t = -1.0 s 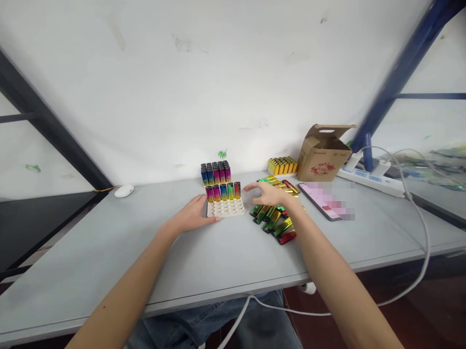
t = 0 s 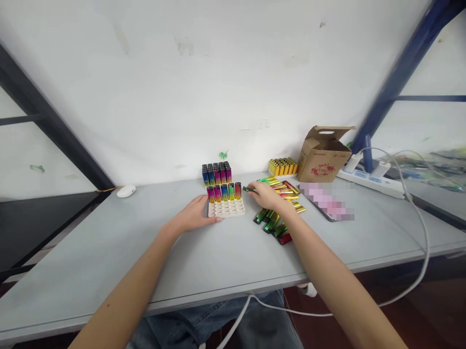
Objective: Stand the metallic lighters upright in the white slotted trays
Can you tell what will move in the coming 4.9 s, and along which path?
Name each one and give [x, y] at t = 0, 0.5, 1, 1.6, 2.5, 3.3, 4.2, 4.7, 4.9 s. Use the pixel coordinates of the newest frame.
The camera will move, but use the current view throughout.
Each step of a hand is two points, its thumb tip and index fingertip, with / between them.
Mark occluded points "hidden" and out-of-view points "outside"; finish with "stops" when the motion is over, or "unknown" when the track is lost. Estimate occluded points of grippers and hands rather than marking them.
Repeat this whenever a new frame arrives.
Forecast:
green-gold metallic lighter: [248, 190] [255, 181] [251, 187] [252, 183] [234, 190] [220, 199] [210, 196] stops
green-gold metallic lighter: hidden hidden hidden hidden [263, 184] [263, 184] [261, 185] [247, 192] [246, 194]
left hand: [220, 218]/[215, 198] [220, 219]/[216, 199] [220, 219]/[216, 198] [220, 219]/[216, 198] [225, 220]/[220, 197] [220, 203]/[218, 197] [216, 203]/[216, 199] [211, 203]/[210, 199] [212, 203]/[210, 201]
right hand: [249, 192]/[247, 190] [257, 167]/[251, 179] [252, 176]/[251, 183] [251, 179]/[250, 183] [235, 182]/[232, 188] [225, 199]/[218, 192] [265, 189]/[264, 187] [253, 194]/[248, 187] [252, 195]/[246, 192]

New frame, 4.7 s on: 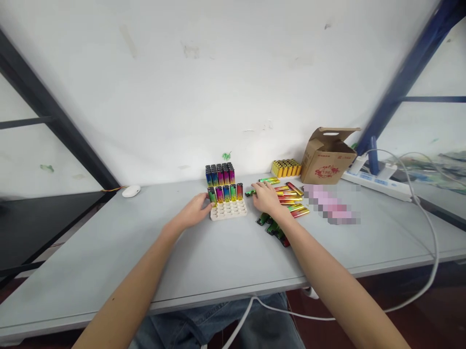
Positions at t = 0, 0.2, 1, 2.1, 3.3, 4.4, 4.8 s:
green-gold metallic lighter: [250, 193] [249, 195] [252, 179] [250, 185] [230, 198] [220, 194] [219, 195]
right hand: [256, 195]/[251, 188] [255, 197]/[249, 193] [251, 179]/[250, 179] [248, 180]/[250, 189] [226, 203]/[220, 192] [226, 199]/[220, 189] [226, 197]/[220, 190]

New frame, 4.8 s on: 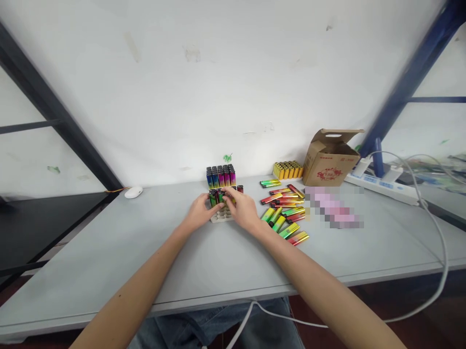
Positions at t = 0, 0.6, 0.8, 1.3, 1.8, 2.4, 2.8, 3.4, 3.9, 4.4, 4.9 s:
green-gold metallic lighter: [270, 184] [270, 184] [270, 184] [267, 184] [251, 195] [251, 180] [246, 186] [243, 192] [238, 198] [235, 201] [234, 202]
right hand: [227, 198]/[221, 191] [226, 199]/[221, 191] [225, 200]/[218, 191] [266, 186]/[266, 181] [256, 196]/[250, 192] [250, 184]/[248, 181] [248, 180]/[245, 179] [247, 182]/[241, 186] [240, 189]/[232, 193] [237, 192]/[231, 193] [236, 192]/[226, 194]

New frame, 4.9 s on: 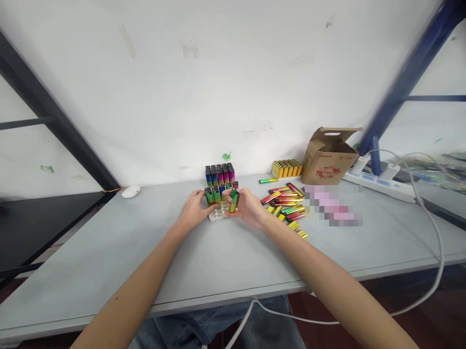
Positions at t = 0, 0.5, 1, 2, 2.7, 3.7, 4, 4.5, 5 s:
white slotted tray: [221, 212] [221, 212] [226, 210] [230, 206] stops
green-gold metallic lighter: [234, 201] [236, 194] [229, 193] [222, 193] stops
right hand: [235, 191]/[225, 193] [233, 189]/[231, 190] [229, 196]/[225, 191] [228, 196]/[224, 188] [229, 195]/[223, 187] [271, 183]/[268, 180] [273, 179]/[270, 178] [276, 179]/[273, 176] [264, 187]/[265, 180]

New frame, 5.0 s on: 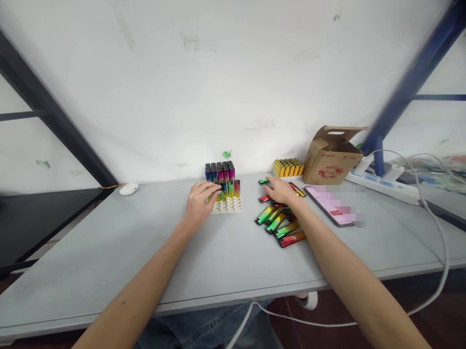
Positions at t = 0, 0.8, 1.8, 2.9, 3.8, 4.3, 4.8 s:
green-gold metallic lighter: [265, 181] [267, 188] [253, 185] [255, 190] [250, 194] [249, 195] [248, 191]
left hand: [218, 190]/[223, 188] [221, 198]/[209, 176] [218, 203]/[214, 192] [219, 203]/[214, 186] [218, 203]/[215, 187] [218, 203]/[215, 188] [224, 213]/[212, 196]
right hand: [265, 186]/[266, 179] [270, 188]/[265, 185] [250, 180]/[248, 185] [255, 175]/[252, 187] [250, 185]/[248, 190] [249, 184]/[243, 191] [243, 187]/[241, 188]

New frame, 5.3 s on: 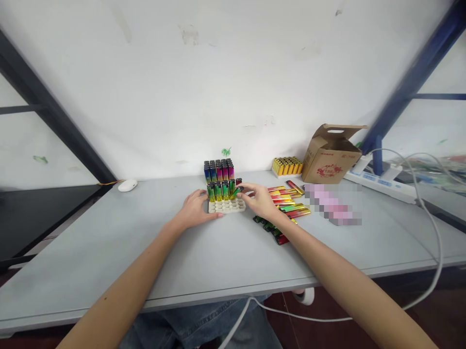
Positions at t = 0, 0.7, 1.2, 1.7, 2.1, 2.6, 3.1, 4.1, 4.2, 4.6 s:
green-gold metallic lighter: [258, 219] [258, 219] [258, 219] [258, 219] [257, 212] [251, 190] [248, 191] [243, 195] stops
right hand: [239, 194]/[234, 187] [244, 191]/[236, 186] [269, 184]/[264, 182] [257, 196]/[253, 193] [257, 216]/[257, 212] [245, 190]/[242, 190] [251, 178]/[248, 190] [247, 188]/[246, 193] [246, 189]/[245, 194] [244, 192]/[243, 196]

